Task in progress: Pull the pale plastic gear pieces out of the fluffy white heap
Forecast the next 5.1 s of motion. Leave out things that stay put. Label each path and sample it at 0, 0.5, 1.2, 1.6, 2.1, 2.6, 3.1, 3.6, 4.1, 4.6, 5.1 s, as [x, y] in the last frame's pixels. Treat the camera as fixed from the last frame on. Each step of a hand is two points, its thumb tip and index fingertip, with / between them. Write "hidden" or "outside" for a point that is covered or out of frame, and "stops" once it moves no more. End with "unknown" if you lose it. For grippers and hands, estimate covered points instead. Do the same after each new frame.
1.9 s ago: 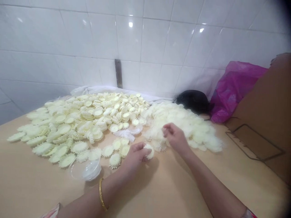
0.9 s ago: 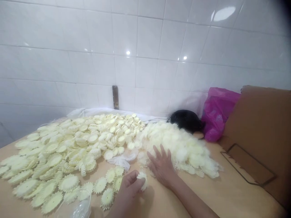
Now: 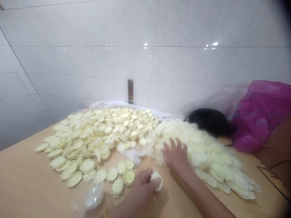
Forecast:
stack of pale gear-shaped pieces: [156, 180] [159, 168] [162, 170] [162, 166] [164, 171] [165, 174] [166, 172] [165, 173] [164, 169] [166, 167] [162, 167]
left hand: [164, 178]/[159, 187] [164, 160]/[160, 165] [163, 162]/[162, 167] [167, 167]/[163, 171] [168, 170]/[166, 171] [167, 173]/[164, 173] [170, 170]/[169, 172] [170, 171]/[167, 176] [168, 166]/[166, 170] [165, 162]/[167, 169] [165, 164]/[161, 168]
right hand: [165, 149]/[164, 145] [161, 164]/[163, 165] [164, 166]/[164, 167] [169, 167]/[164, 172] [168, 163]/[170, 172] [176, 159]/[176, 166] [179, 158]/[173, 155] [167, 168]/[168, 173] [168, 165]/[166, 169] [169, 161]/[169, 167] [166, 165]/[168, 163]

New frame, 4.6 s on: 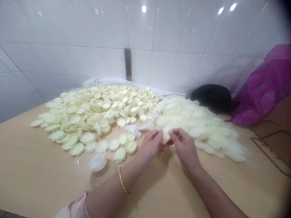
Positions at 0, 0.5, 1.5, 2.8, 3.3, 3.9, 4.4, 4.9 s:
stack of pale gear-shaped pieces: [165, 136] [162, 136] [161, 138] [163, 140] [161, 140] [156, 134] [159, 145] [164, 139]
left hand: [166, 132]/[166, 138] [165, 133]/[161, 138] [164, 136]/[158, 138] [167, 142]/[165, 139] [164, 135]/[163, 136] [161, 129]/[157, 133] [164, 133]/[160, 140] [166, 136]/[162, 139]
right hand: [169, 131]/[169, 136] [166, 134]/[168, 133] [163, 136]/[163, 135] [174, 129]/[176, 136] [170, 135]/[171, 142] [175, 130]/[174, 137] [161, 142]/[163, 142] [168, 135]/[170, 140]

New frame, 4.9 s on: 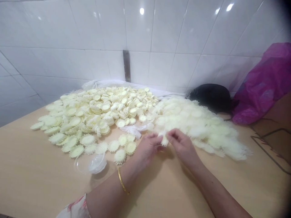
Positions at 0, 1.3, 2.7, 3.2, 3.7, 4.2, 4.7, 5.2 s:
left hand: [166, 136]/[161, 139] [170, 140]/[167, 141] [165, 134]/[162, 137] [163, 132]/[162, 138] [164, 137]/[162, 137] [165, 136]/[160, 139] [167, 143]/[165, 141] [166, 142]/[165, 140]
right hand: [167, 135]/[170, 140] [168, 132]/[171, 141] [171, 132]/[169, 135] [164, 137]/[167, 142] [168, 134]/[169, 136] [165, 136]/[166, 141] [169, 134]/[170, 140] [175, 131]/[175, 133]

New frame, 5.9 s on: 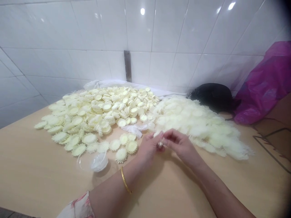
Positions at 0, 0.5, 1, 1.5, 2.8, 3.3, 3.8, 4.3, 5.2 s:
stack of pale gear-shaped pieces: [160, 144] [162, 138] [165, 139] stops
left hand: [164, 132]/[163, 139] [159, 127]/[164, 138] [169, 139]/[165, 139] [166, 137]/[161, 139] [166, 137]/[165, 140] [167, 134]/[163, 140] stops
right hand: [162, 139]/[164, 140] [166, 139]/[165, 143] [167, 134]/[169, 141] [163, 137]/[164, 138] [174, 131]/[173, 132] [163, 141]/[168, 140] [166, 136]/[168, 142] [169, 132]/[170, 140] [166, 134]/[169, 143]

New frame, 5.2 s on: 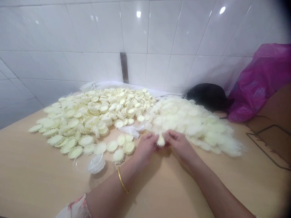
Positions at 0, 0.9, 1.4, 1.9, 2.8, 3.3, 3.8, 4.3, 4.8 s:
left hand: [163, 134]/[161, 139] [166, 137]/[164, 138] [162, 133]/[160, 139] [160, 131]/[159, 137] [162, 134]/[157, 141] [162, 138]/[158, 140] [165, 140]/[160, 142] [163, 138]/[159, 140] [163, 134]/[161, 137]
right hand: [162, 133]/[165, 142] [169, 130]/[169, 132] [158, 139]/[161, 142] [162, 137]/[162, 143] [165, 131]/[168, 139] [158, 137]/[161, 140] [166, 135]/[167, 140] [172, 129]/[175, 136] [167, 131]/[167, 136]

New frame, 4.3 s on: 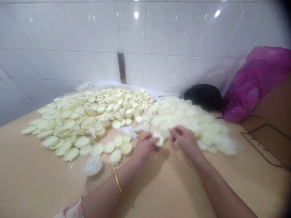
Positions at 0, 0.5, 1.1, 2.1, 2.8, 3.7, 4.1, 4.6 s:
stack of pale gear-shaped pieces: [158, 140] [157, 139] [158, 141] [155, 140] [159, 138] [159, 141] [153, 145] [148, 146]
left hand: [161, 138]/[157, 140] [160, 134]/[159, 138] [160, 132]/[160, 137] [156, 129]/[157, 138] [162, 139]/[158, 137] [162, 136]/[158, 139] [156, 142]/[154, 145] [148, 145]/[148, 145]
right hand: [169, 129]/[172, 136] [165, 131]/[165, 136] [161, 136]/[162, 142] [158, 138]/[159, 143] [164, 133]/[165, 140] [162, 136]/[163, 141] [158, 139]/[160, 147] [150, 137]/[152, 147]

